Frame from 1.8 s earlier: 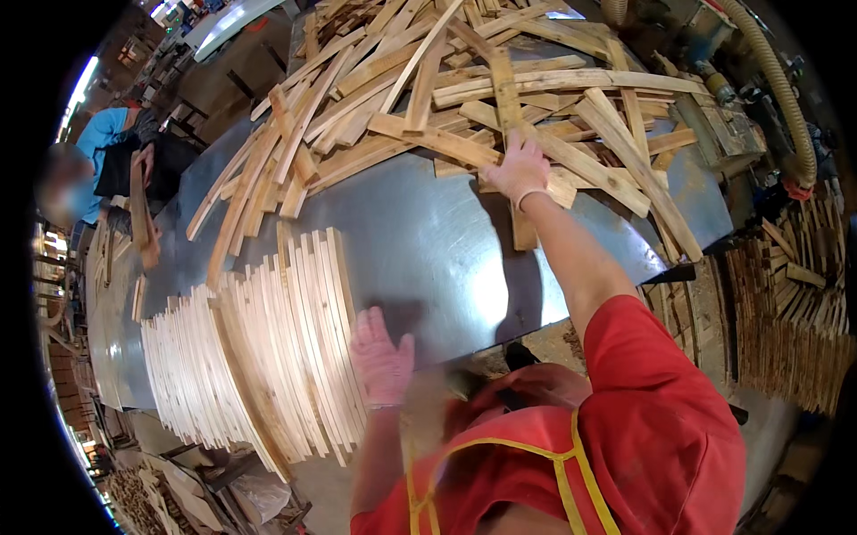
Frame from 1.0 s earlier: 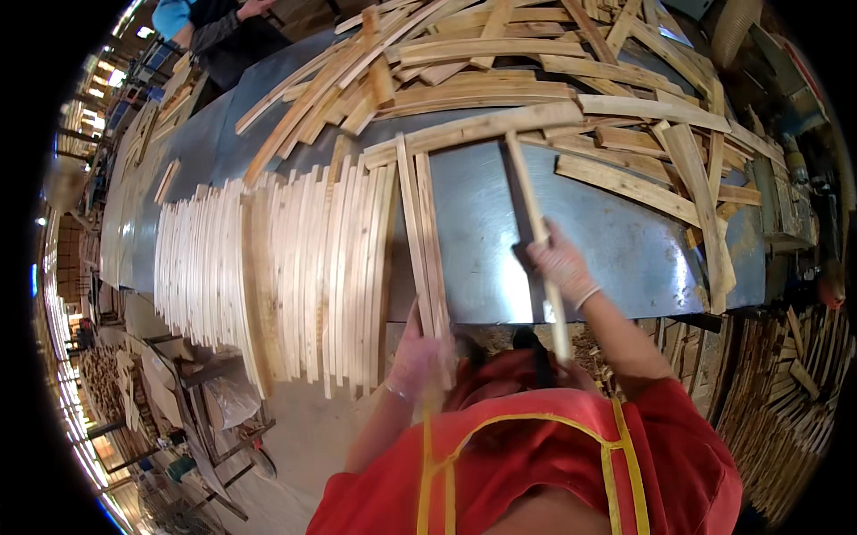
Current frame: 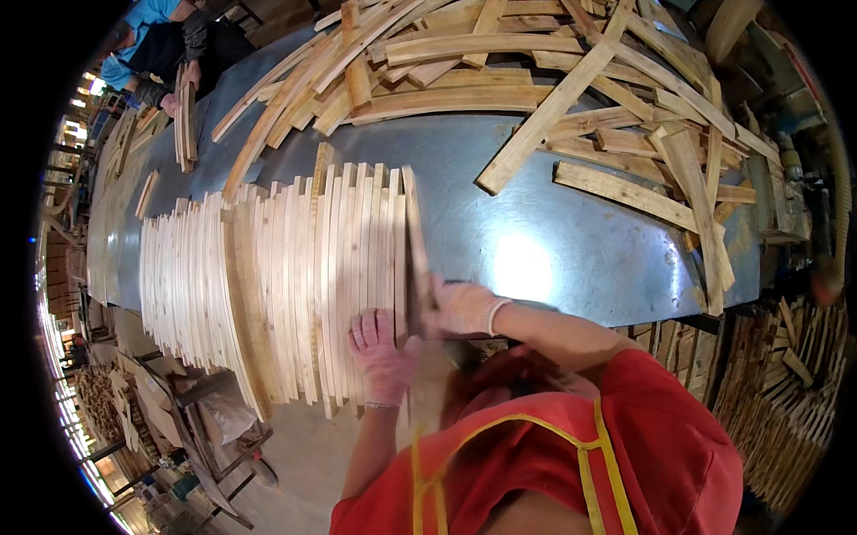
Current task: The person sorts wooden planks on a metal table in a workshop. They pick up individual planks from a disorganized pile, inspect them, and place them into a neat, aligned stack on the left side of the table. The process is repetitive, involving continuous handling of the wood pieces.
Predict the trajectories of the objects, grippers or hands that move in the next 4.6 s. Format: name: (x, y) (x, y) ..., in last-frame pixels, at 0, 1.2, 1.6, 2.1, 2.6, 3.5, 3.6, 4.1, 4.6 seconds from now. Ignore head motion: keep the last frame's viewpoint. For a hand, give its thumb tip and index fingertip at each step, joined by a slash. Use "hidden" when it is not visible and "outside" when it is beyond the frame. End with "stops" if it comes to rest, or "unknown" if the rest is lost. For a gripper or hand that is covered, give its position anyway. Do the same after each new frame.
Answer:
curved wooden plank: (700, 214) (701, 227) (539, 254) (424, 284) hidden hidden hidden hidden hidden
wooden plank: (636, 198) (636, 198) (636, 198) (561, 267) (429, 274) hidden hidden hidden hidden
wooden plank: hidden hidden hidden hidden (600, 157) (464, 248) (443, 268) hidden hidden
wooden plank: hidden hidden hidden hidden hidden (590, 133) (607, 142) (553, 295) (445, 270)
brown wooden plank: hidden hidden hidden hidden hidden hidden hidden (696, 211) (677, 207)
left hand: (411, 343)/(384, 309) (428, 321)/(414, 279) (562, 286)/(542, 255) (426, 301)/(407, 267) (442, 332)/(421, 295) (449, 295)/(430, 258) (442, 302)/(409, 269) (508, 311)/(524, 307) (453, 342)/(428, 311)
right hand: (429, 310)/(442, 289) (697, 236)/(709, 231) (581, 283)/(579, 250) (558, 285)/(560, 264) (539, 224)/(540, 207) (575, 141)/(573, 118) (582, 169)/(577, 152) (537, 367)/(523, 335) (633, 216)/(628, 223)

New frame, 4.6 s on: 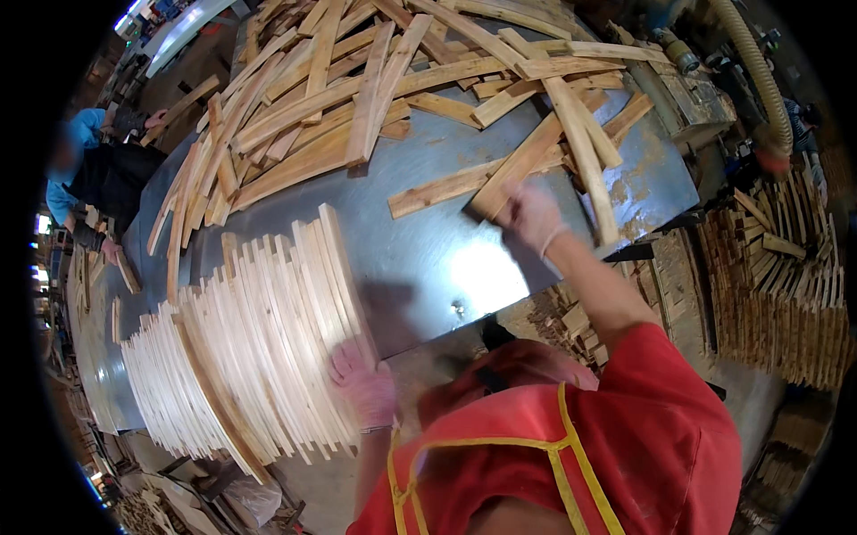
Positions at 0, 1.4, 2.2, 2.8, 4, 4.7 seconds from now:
brown wooden plank: (529, 154) (364, 298) hidden hidden hidden hidden
wooden plank: (475, 178) (481, 183) (436, 253) (373, 298) hidden hidden
yellowish wooden plank: hidden (522, 148) (522, 148) (522, 148) (566, 195) (388, 293)
yellowish wooden plank: hidden hidden (609, 161) (609, 161) (609, 161) (622, 185)
left hand: (379, 361)/(345, 341) (398, 354)/(365, 326) (429, 325)/(420, 297) (428, 369)/(398, 339) (397, 194)/(363, 164) (403, 331)/(372, 300)
right hand: (505, 182)/(504, 191) (460, 203)/(453, 186) (541, 185)/(534, 170) (428, 247)/(420, 232) (550, 276)/(545, 232) (604, 201)/(628, 191)

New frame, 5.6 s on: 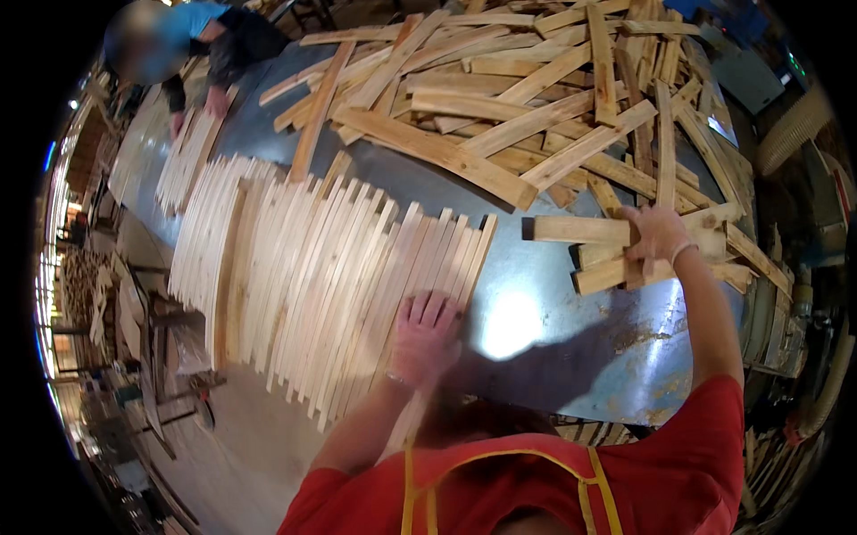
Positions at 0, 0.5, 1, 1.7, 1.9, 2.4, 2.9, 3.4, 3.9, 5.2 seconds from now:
wooden plank: (629, 227) (491, 342) (461, 348) hidden hidden hidden hidden hidden hidden hidden
bundle of pale planks: hidden hidden (419, 343) (469, 322) (472, 241) (443, 335) (426, 324) (433, 305) (314, 264) hidden
row of aligned pale planks: (315, 281) (315, 281) (315, 281) (315, 281) (315, 281) (315, 281) (315, 281) (280, 285) (231, 247) (193, 224)
left hand: (454, 343)/(456, 304) (458, 356)/(444, 314) (379, 418)/(367, 406) (452, 327)/(420, 304) (421, 314)/(344, 255) (375, 331)/(387, 303) (434, 406)/(421, 370) (453, 364)/(452, 355) (337, 345)/(329, 313) (285, 283)/(284, 255)
right hand: (632, 255)/(625, 207) (484, 335)/(503, 320) (446, 342)/(475, 309) (485, 302)/(501, 280) (525, 296)/(568, 215) (478, 352)/(502, 313) (436, 358)/(459, 326) (448, 333)/(458, 343) (304, 288)/(320, 301) (237, 125)/(271, 38)

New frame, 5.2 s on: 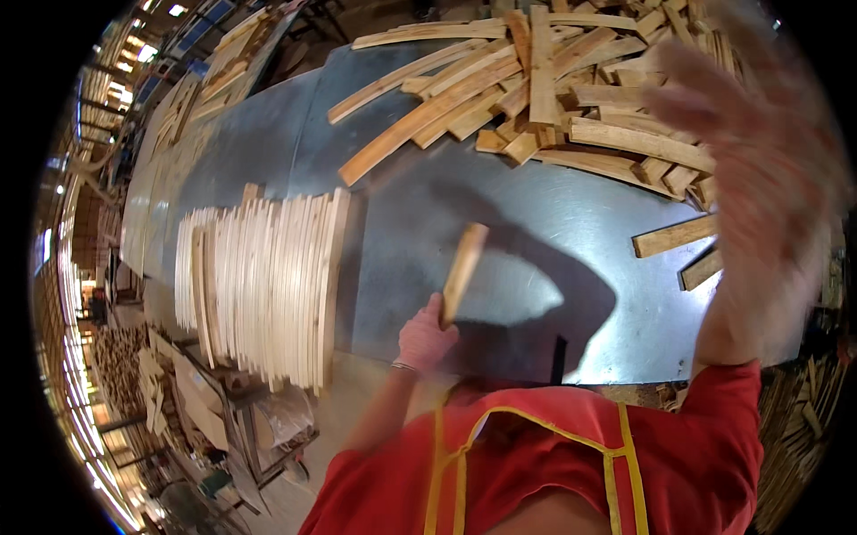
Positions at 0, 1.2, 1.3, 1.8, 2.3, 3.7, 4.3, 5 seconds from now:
wooden plank: (462, 274) (459, 203) (463, 185) (389, 260) (345, 282) hidden hidden hidden
wooden plank: hidden (629, 160) (617, 161) (652, 230) (363, 281) hidden hidden hidden
bunch of wooden planks: hidden hidden hidden hidden hidden (439, 281) (360, 285) hidden
wooden plank: hidden hidden hidden hidden hidden hidden (563, 172) (485, 272)
left hand: (452, 330)/(435, 298) (414, 200)/(413, 168) (417, 180)/(422, 159) (383, 310)/(374, 293) (366, 327)/(345, 303) (435, 362)/(435, 343) (377, 339)/(349, 313) (484, 303)/(467, 262)
right hand: (669, 176)/(676, 58) (614, 133)/(625, 78) (610, 157)/(612, 115) (646, 231)/(664, 193) (362, 306)/(364, 272) (429, 303)/(446, 284) (475, 229)/(481, 203) (684, 221)/(701, 219)

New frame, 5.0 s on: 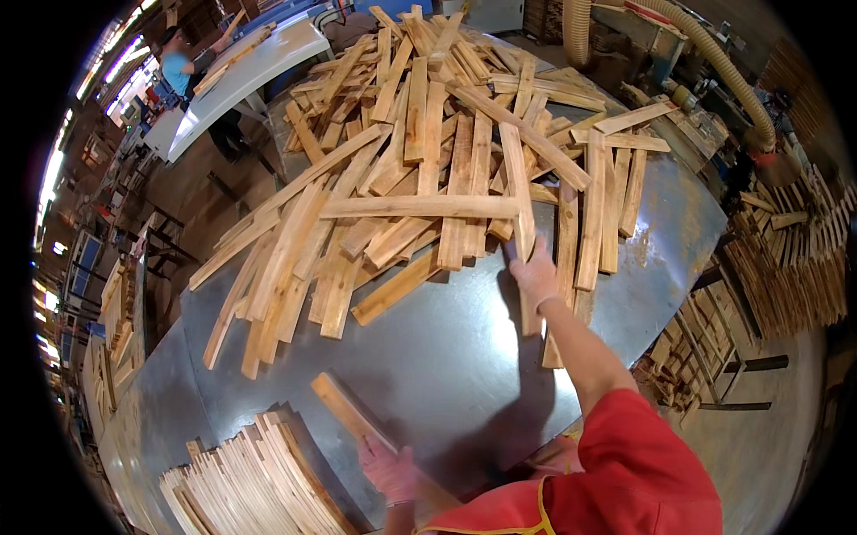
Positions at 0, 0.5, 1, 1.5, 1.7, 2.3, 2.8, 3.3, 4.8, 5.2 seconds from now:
wooden plank: (375, 441) (359, 472) (307, 488) hidden hidden hidden hidden hidden hidden hidden
pale wooden plank: (522, 221) (375, 472) (327, 491) hidden hidden hidden hidden hidden hidden hidden
wooden plank: (592, 211) (592, 211) (573, 238) (546, 306) (465, 395) (331, 482) hidden hidden hidden hidden
knotty wooden plank: (562, 274) (562, 274) (562, 274) (562, 274) (562, 274) (556, 271) (506, 17) hidden hidden hidden
long wooden plank: hidden hidden hidden hidden hidden hidden (537, 170) (480, 135) hidden hidden
wooden plank: (418, 206) (418, 206) (418, 206) (418, 206) (418, 206) (418, 206) (418, 206) (414, 253) hidden hidden
wooden plank: hidden hidden hidden hidden hidden hidden hidden hidden (607, 204) (523, 319)
left hand: (406, 452)/(368, 432) (380, 477)/(352, 459) (356, 502)/(322, 487) (480, 438)/(455, 408) (476, 427)/(455, 405) (364, 506)/(333, 501) (437, 434)/(408, 405) (415, 333)/(385, 304) (411, 486)/(384, 470) (523, 382)/(491, 346)
right hand: (516, 261)/(533, 241) (400, 522)/(402, 511) (548, 284)/(577, 264) (523, 380)/(524, 359) (487, 462)/(479, 437) (554, 360)/(567, 337) (555, 127)/(563, 123) (499, 231)/(508, 192) (623, 247)/(644, 224) (596, 265)/(605, 251)

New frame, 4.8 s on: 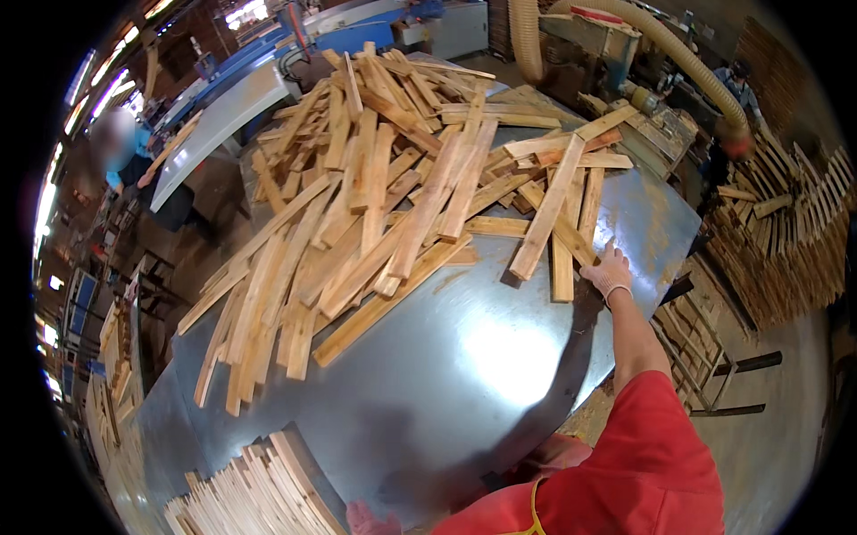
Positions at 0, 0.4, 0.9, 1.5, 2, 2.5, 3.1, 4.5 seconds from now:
wooden plank: (562, 227) (478, 352) (458, 375) (323, 504) hidden hidden hidden hidden
wooden plank: (591, 207) (591, 207) (572, 208) (573, 215) (573, 215) (578, 228) (378, 217) hidden
left hand: (384, 510)/(356, 495) (479, 414)/(445, 380) (469, 417)/(454, 393) outside/(339, 532) (445, 474)/(417, 460) (471, 461)/(439, 442) (440, 506)/(414, 491) (443, 426)/(403, 403)
right hand: (581, 270)/(605, 244) (549, 294)/(562, 277) (563, 241)/(568, 238) (498, 366)/(491, 353) (575, 236)/(588, 231) (573, 231)/(586, 216) (393, 241)/(398, 204) (448, 364)/(454, 338)

